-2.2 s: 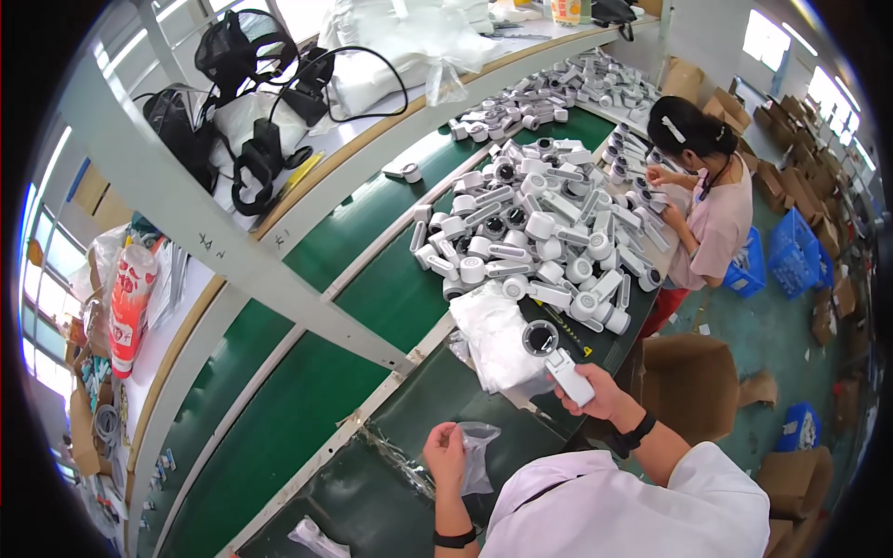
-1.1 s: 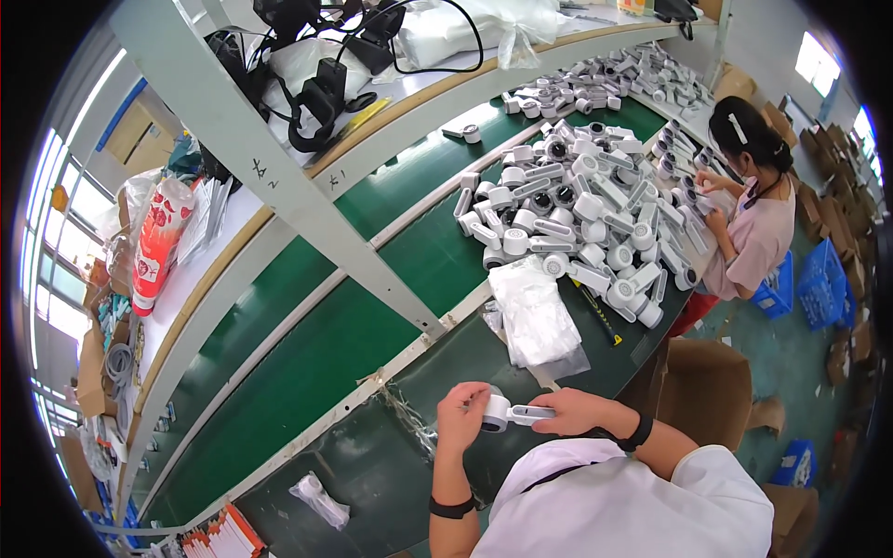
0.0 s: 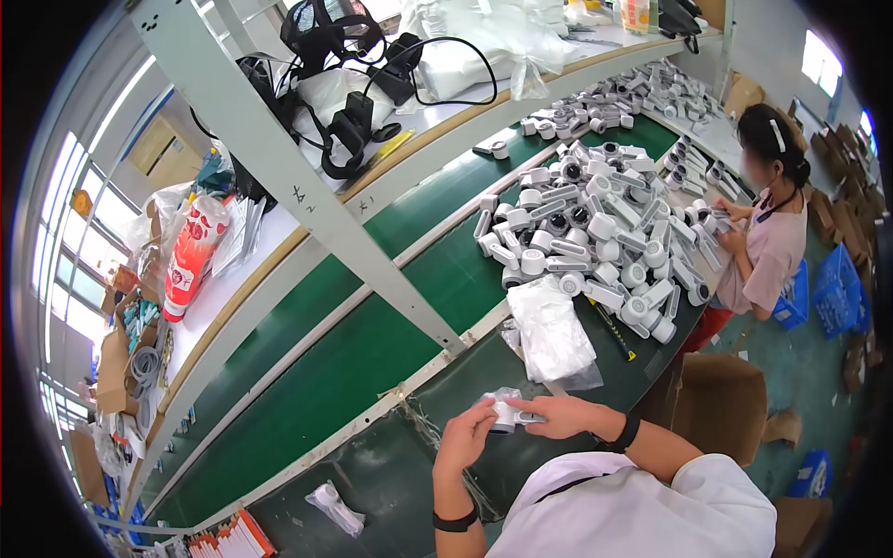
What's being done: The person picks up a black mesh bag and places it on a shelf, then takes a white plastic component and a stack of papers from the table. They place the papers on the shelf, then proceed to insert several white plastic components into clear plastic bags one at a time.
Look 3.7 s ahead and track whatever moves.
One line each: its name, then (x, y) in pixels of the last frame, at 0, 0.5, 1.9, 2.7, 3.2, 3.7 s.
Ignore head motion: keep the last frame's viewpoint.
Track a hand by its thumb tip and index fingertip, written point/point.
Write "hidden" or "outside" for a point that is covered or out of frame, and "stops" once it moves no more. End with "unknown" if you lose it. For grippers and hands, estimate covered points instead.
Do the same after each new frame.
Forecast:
white handheld fan: (513, 414) (517, 407) (525, 400) (525, 401) (496, 416) (474, 416)
clear plastic bag: (501, 406) (486, 400) (498, 400) (508, 390) (487, 407) (477, 408)
left hand: (489, 418)/(491, 411) (478, 411)/(472, 394) (490, 398)/(494, 396) (532, 424)/(530, 419) (495, 402)/(505, 393) (473, 409)/(485, 400)
right hand: (529, 429)/(509, 397) (529, 413)/(518, 394) (538, 408)/(529, 388) (528, 398)/(517, 395) (518, 400)/(519, 398) (537, 400)/(535, 399)

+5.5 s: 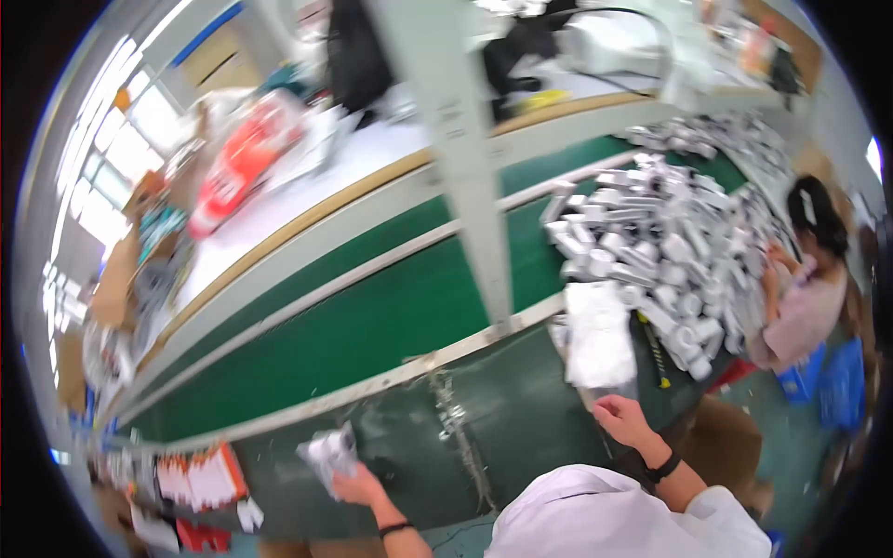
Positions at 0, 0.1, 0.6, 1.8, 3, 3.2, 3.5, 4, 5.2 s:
white handheld fan: (645, 304) (645, 304) (645, 305) (663, 381) (598, 360) (596, 359) (579, 373) (550, 426) (555, 383)
clear plastic bag: hidden hidden hidden (597, 338) (547, 388) (539, 397) (527, 400) (521, 391) (531, 368)
left hand: (356, 465)/(335, 469) (367, 460)/(346, 462) (485, 432)/(481, 426) (600, 391)/(605, 379) (536, 405)/(537, 397) (516, 397)/(520, 392) (504, 390)/(510, 388) (523, 395)/(529, 389) (547, 420)/(547, 412)
right hand: (598, 409)/(599, 405) (617, 390)/(618, 386) (652, 329)/(664, 310) (651, 404)/(650, 387) (578, 391)/(587, 377) (573, 394)/(582, 379) (566, 403)/(576, 384) (564, 436)/(557, 392) (558, 385)/(547, 377)

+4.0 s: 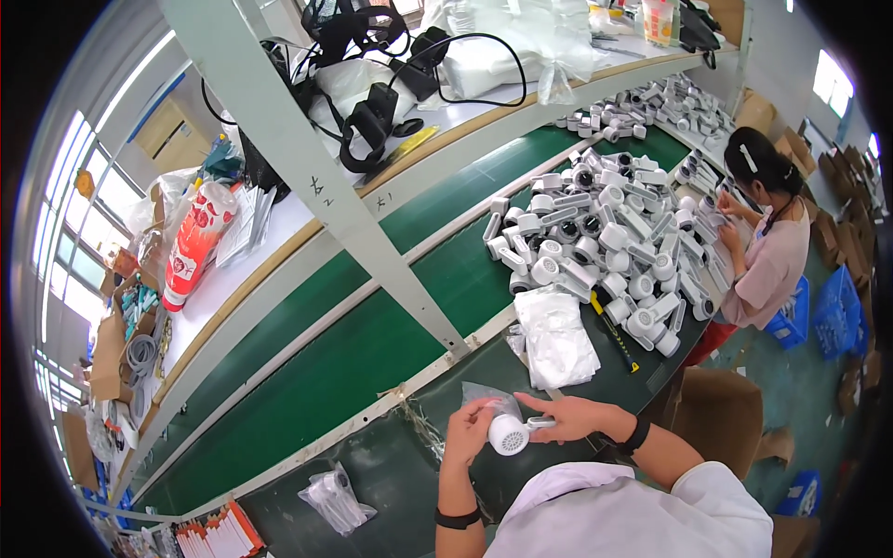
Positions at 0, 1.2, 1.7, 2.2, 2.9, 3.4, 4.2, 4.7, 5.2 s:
white handheld fan: (518, 431) (518, 390) (495, 402) (462, 427) (450, 426) (447, 424) (441, 429) (419, 441) (356, 487)
clear plastic bag: (490, 403) (495, 380) (489, 397) (461, 418) (452, 417) (451, 415) (444, 420) (424, 441) (354, 486)
left hand: (487, 406)/(493, 400) (515, 425)/(513, 418) (493, 424)/(491, 417) (444, 416)/(464, 404) (440, 418)/(459, 409) (439, 417)/(459, 406) (433, 423)/(452, 410) (432, 437)/(422, 432) (373, 497)/(350, 501)
right hand: (533, 438)/(520, 398) (521, 391)/(510, 385) (506, 412)/(504, 391) (513, 406)/(511, 403) (492, 413)/(490, 408) (490, 409)/(489, 411) (484, 414)/(485, 416) (492, 424)/(491, 422) (535, 408)/(533, 408)

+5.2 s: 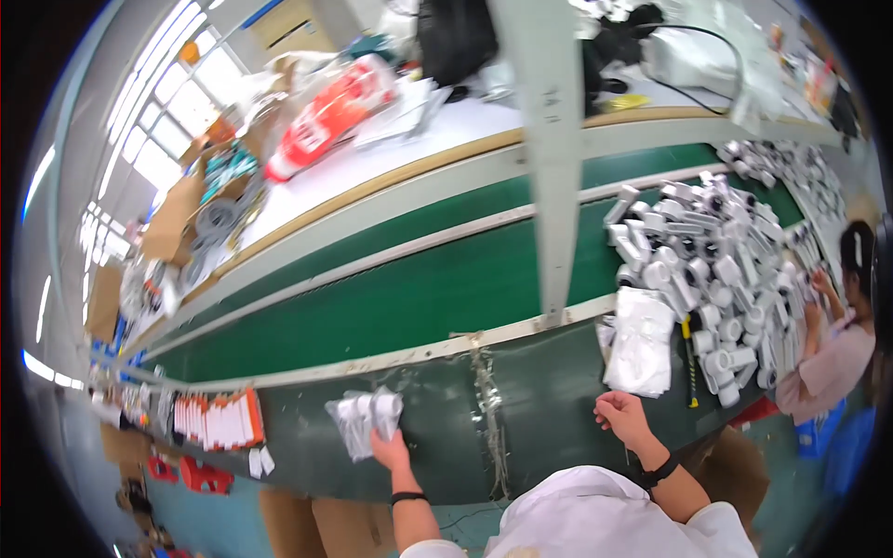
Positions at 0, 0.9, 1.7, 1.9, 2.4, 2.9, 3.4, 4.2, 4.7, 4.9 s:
white handheld fan: (730, 360) (722, 360) (700, 371) (676, 373) (661, 367) (646, 358) (644, 383) (627, 376) (634, 375) (643, 373)
clear plastic bag: hidden hidden hidden hidden hidden hidden (586, 369) (581, 393) stops
left hand: (397, 433)/(372, 429) (443, 431)/(425, 425) (623, 371)/(604, 346) (622, 368)/(597, 348) (596, 375)/(586, 369) (589, 396)/(576, 381) (583, 404)/(581, 399) (582, 387)/(582, 387) (572, 392)/(572, 389) (559, 379)/(560, 379)
right hand: (598, 403)/(595, 403) (725, 378)/(730, 352) (692, 390)/(708, 373) (663, 386)/(676, 379) (642, 382)/(652, 376) (629, 375)/(644, 367) (627, 400)/(639, 389) (600, 399)/(612, 384) (604, 400)/(608, 385) (612, 398)/(618, 380)

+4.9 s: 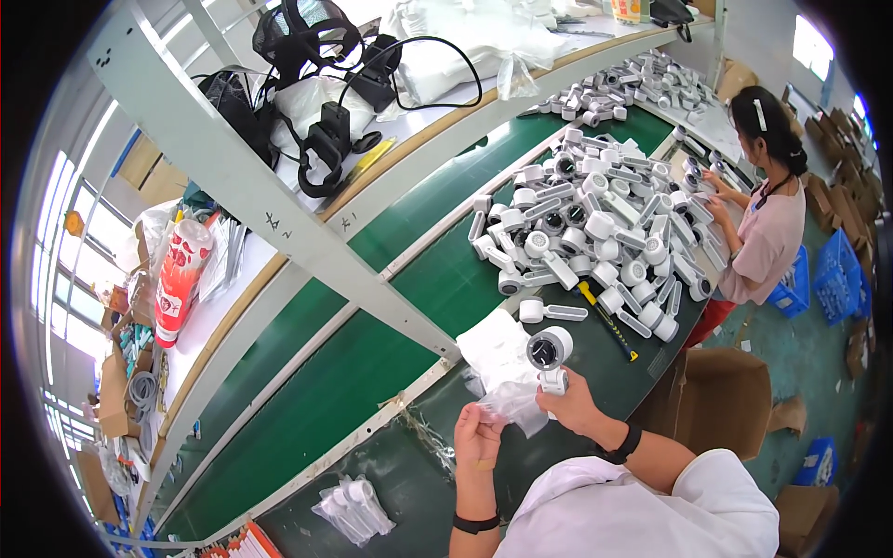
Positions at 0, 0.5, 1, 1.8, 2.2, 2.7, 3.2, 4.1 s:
white handheld fan: (551, 365) (538, 444) (529, 432) (526, 401) (517, 393) (513, 386) (481, 412) (442, 433)
clear plastic bag: (513, 407) (511, 413) (514, 419) (510, 388) (501, 378) (504, 385) (478, 407) (440, 431)
left hand: (478, 406)/(480, 405) (484, 398)/(487, 397) (508, 412)/(511, 405) (521, 412)/(513, 402) (518, 416)/(509, 405) (536, 436)/(537, 430) (484, 410)/(493, 399) (430, 435)/(436, 423)
right hand: (537, 399)/(537, 380) (554, 456)/(542, 417) (543, 443)/(524, 402) (527, 412)/(528, 375) (523, 405)/(521, 372) (520, 401)/(517, 370) (510, 412)/(502, 400) (524, 423)/(518, 413)

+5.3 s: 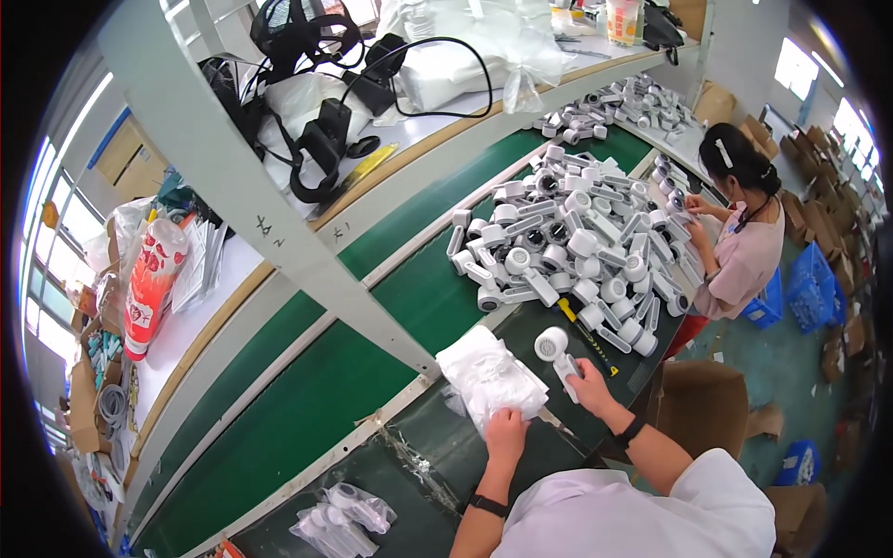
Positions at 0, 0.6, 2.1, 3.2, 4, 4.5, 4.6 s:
white handheld fan: (561, 360) (561, 389) (539, 382) (522, 401) (492, 414) (471, 422) (472, 421)
clear plastic bag: (498, 391) (495, 406) (504, 414) (507, 395) (480, 407) (471, 418) (473, 413)
left hand: (526, 423)/(519, 415) (481, 399)/(485, 398) (484, 413)/(484, 405) (537, 427)/(538, 418) (469, 415)/(486, 397) (455, 417)/(470, 402) (458, 417)/(470, 402)
right hand: (567, 376)/(568, 366) (563, 407)/(560, 393) (537, 413)/(545, 380) (536, 419)/(534, 387) (512, 412)/(510, 405) (518, 433)/(516, 426) (520, 427)/(519, 420)

